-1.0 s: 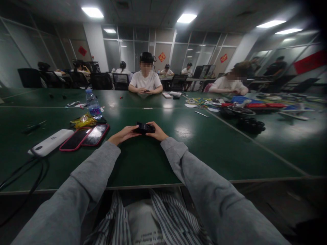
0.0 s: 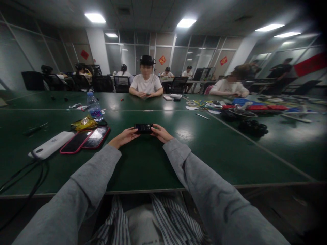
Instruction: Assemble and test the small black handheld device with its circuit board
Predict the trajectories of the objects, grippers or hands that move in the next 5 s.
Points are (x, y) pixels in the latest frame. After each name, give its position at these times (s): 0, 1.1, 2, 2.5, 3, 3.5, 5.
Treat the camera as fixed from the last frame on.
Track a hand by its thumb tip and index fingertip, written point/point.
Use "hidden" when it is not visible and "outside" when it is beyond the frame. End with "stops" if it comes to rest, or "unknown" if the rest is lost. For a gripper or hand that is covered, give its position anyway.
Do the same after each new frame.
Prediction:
black device casing: (144, 129) (144, 129) (142, 130) (145, 131) (144, 131) (144, 130) (143, 120)
left hand: (137, 131)/(138, 128) (137, 129)/(139, 128) (136, 125)/(141, 132) (128, 125)/(125, 122) (107, 124)/(95, 124) (129, 120)/(125, 117) (138, 118)/(140, 118)
right hand: (151, 129)/(151, 125) (149, 131)/(150, 126) (148, 136)/(143, 126) (149, 135)/(146, 127) (149, 135)/(146, 127) (150, 135)/(145, 125) (150, 118)/(148, 117)

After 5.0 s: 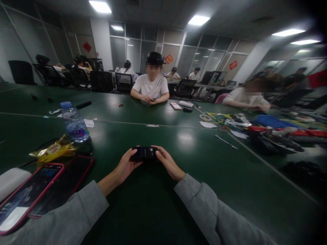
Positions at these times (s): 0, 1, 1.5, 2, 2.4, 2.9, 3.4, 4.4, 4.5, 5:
black device casing: (145, 153) (148, 151) (151, 154) (151, 154) (151, 151) (162, 142) (154, 147) (148, 153) stops
right hand: (156, 153)/(152, 147) (158, 150)/(154, 148) (151, 161)/(154, 148) (152, 161)/(153, 149) (153, 158)/(155, 147) (164, 149)/(168, 142) (157, 154)/(160, 144) (151, 161)/(153, 146) (153, 158)/(154, 145) (158, 151)/(155, 147)

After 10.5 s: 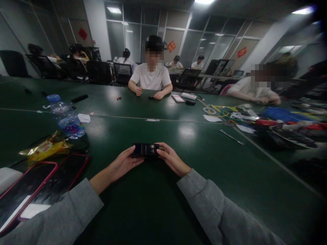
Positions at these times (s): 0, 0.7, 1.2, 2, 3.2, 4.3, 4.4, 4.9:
black device casing: (147, 150) (146, 150) (147, 151) (148, 152) (156, 142) (148, 152) (148, 152) (147, 150)
right hand: (157, 151)/(155, 146) (157, 151)/(154, 146) (152, 158)/(152, 146) (151, 160)/(152, 146) (159, 150)/(164, 139) (151, 160)/(151, 146) (151, 159)/(152, 145) (157, 149)/(155, 142)

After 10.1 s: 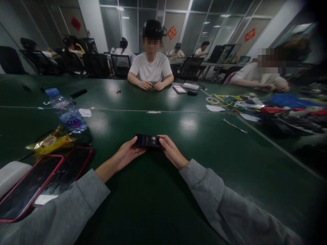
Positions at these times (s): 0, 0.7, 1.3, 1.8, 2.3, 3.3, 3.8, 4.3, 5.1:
black device casing: (148, 142) (149, 142) (150, 143) (149, 143) (149, 143) (150, 144) (147, 137) (148, 137) (161, 125)
right hand: (160, 138)/(157, 137) (153, 149)/(153, 136) (153, 151)/(154, 138) (153, 151)/(153, 137) (153, 151)/(154, 138) (153, 151)/(155, 138) (150, 146)/(150, 133) (150, 145)/(150, 132) (161, 132)/(168, 124)

